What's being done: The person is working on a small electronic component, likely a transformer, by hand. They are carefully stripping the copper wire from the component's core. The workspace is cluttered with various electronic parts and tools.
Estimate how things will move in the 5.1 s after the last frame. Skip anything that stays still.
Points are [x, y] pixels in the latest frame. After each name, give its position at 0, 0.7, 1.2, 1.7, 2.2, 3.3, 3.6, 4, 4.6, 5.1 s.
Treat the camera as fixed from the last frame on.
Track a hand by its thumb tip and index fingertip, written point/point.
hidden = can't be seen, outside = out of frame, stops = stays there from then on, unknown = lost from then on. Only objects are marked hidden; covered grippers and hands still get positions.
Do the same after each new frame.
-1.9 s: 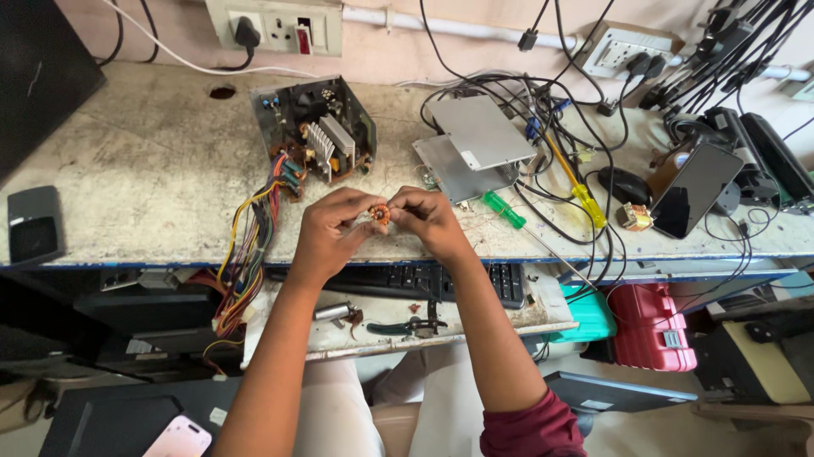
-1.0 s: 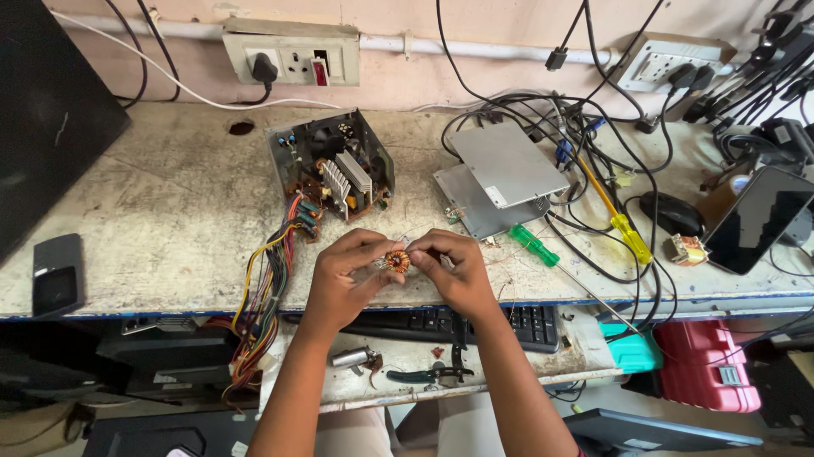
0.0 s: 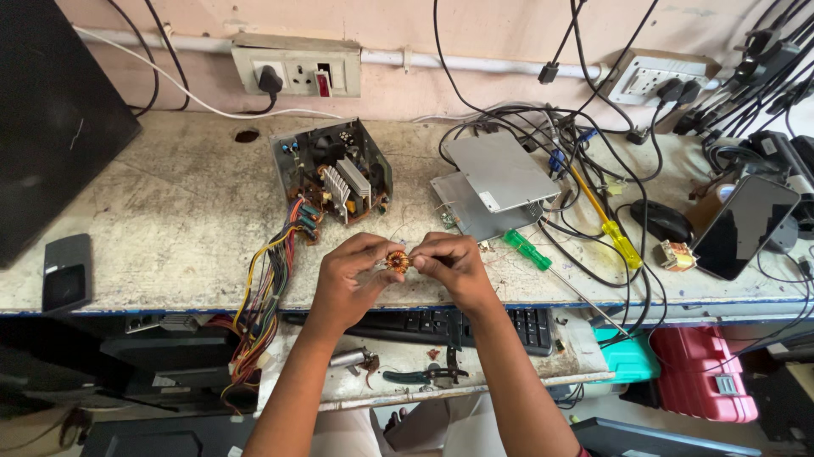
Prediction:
small copper-wound toroidal coil: [397, 261] [393, 254] [399, 258] [397, 256] [396, 253] [389, 248] [389, 249] [395, 252] [390, 251] [380, 244]
left hand: [405, 278]/[403, 247] [399, 271]/[397, 239] [405, 274]/[407, 245] [404, 271]/[406, 246] [407, 271]/[402, 241] [398, 263]/[390, 241] [396, 265]/[390, 243] [401, 267]/[394, 248] [395, 265]/[391, 243] [386, 255]/[380, 233]

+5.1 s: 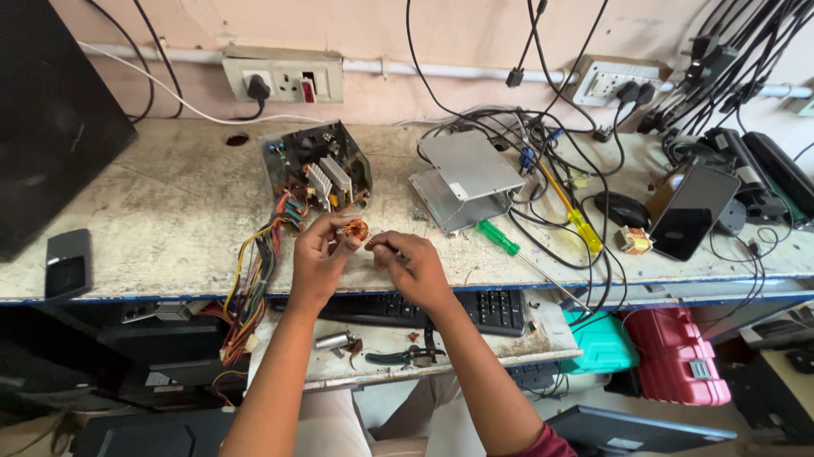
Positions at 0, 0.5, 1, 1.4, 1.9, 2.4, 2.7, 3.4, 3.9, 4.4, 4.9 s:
small copper-wound toroidal coil: [356, 230] [374, 239] [360, 226] [377, 236] [377, 242] [387, 251] [394, 254] stops
left hand: [361, 239]/[357, 221] [382, 252]/[370, 238] [367, 235]/[360, 223] [386, 249]/[371, 239] [380, 253]/[378, 231] [387, 263]/[388, 243] [389, 265]/[394, 243] [387, 267]/[397, 244] [392, 271]/[401, 253] [389, 262]/[392, 237] [384, 265]/[395, 242]
right hand: [376, 250]/[373, 249] [385, 251]/[376, 242] [382, 242]/[379, 240] [391, 244]/[385, 233] [390, 247]/[392, 239] [397, 249]/[399, 257] [410, 252]/[412, 263] [414, 344]/[419, 308] [409, 293]/[425, 271] [434, 343]/[437, 336] [426, 356]/[418, 343]

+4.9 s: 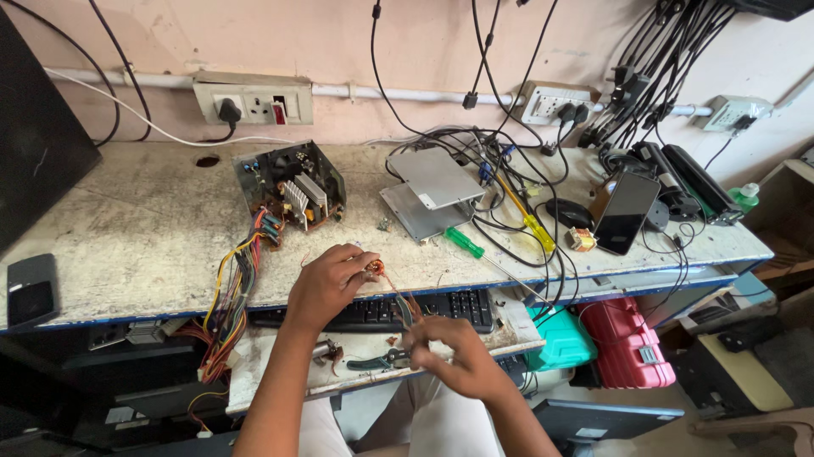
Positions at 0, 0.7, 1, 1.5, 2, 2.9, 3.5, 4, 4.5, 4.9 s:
right hand: [411, 354]/[402, 343] [433, 304]/[415, 309] [445, 279]/[432, 283] [551, 297]/[533, 280] [707, 345]/[662, 342] [510, 317]/[559, 278] [485, 258]/[475, 235] [403, 301]/[404, 280] [393, 296]/[396, 291] [391, 291]/[397, 292]

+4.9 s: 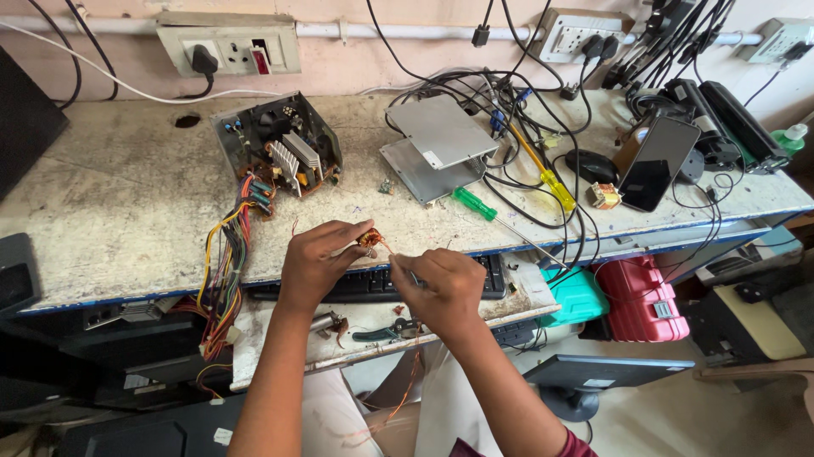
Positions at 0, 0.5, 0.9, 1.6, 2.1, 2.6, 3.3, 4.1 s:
right hand: [394, 262]/[400, 263] [386, 255]/[397, 268] [370, 301]/[383, 285] [382, 231]/[377, 233] [392, 210]/[389, 215] [403, 221]/[382, 206] [426, 206]/[420, 195] [490, 178]/[473, 185]

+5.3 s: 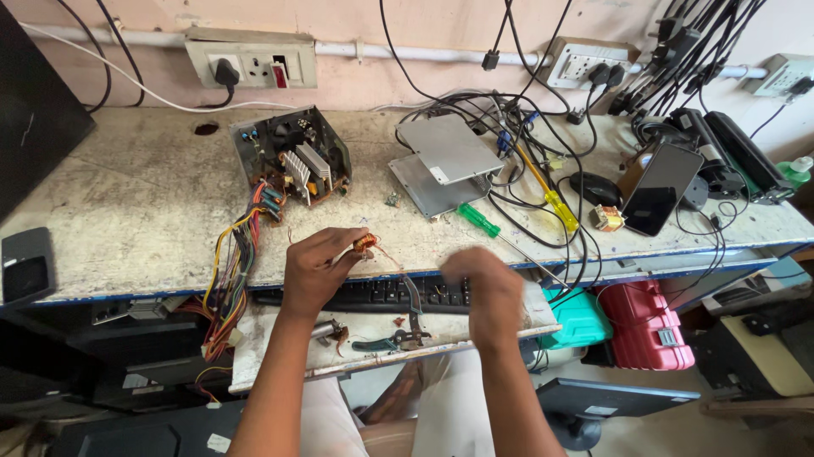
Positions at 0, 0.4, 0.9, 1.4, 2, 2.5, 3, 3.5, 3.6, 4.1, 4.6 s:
right hand: [485, 272]/[451, 284] [374, 268]/[377, 248] [358, 287]/[366, 251] [397, 302]/[378, 265] [418, 278]/[390, 256] [418, 300]/[411, 291] [512, 263]/[501, 257] [421, 333]/[417, 334] [407, 361]/[401, 366] [480, 314]/[480, 285] [377, 291]/[382, 275]

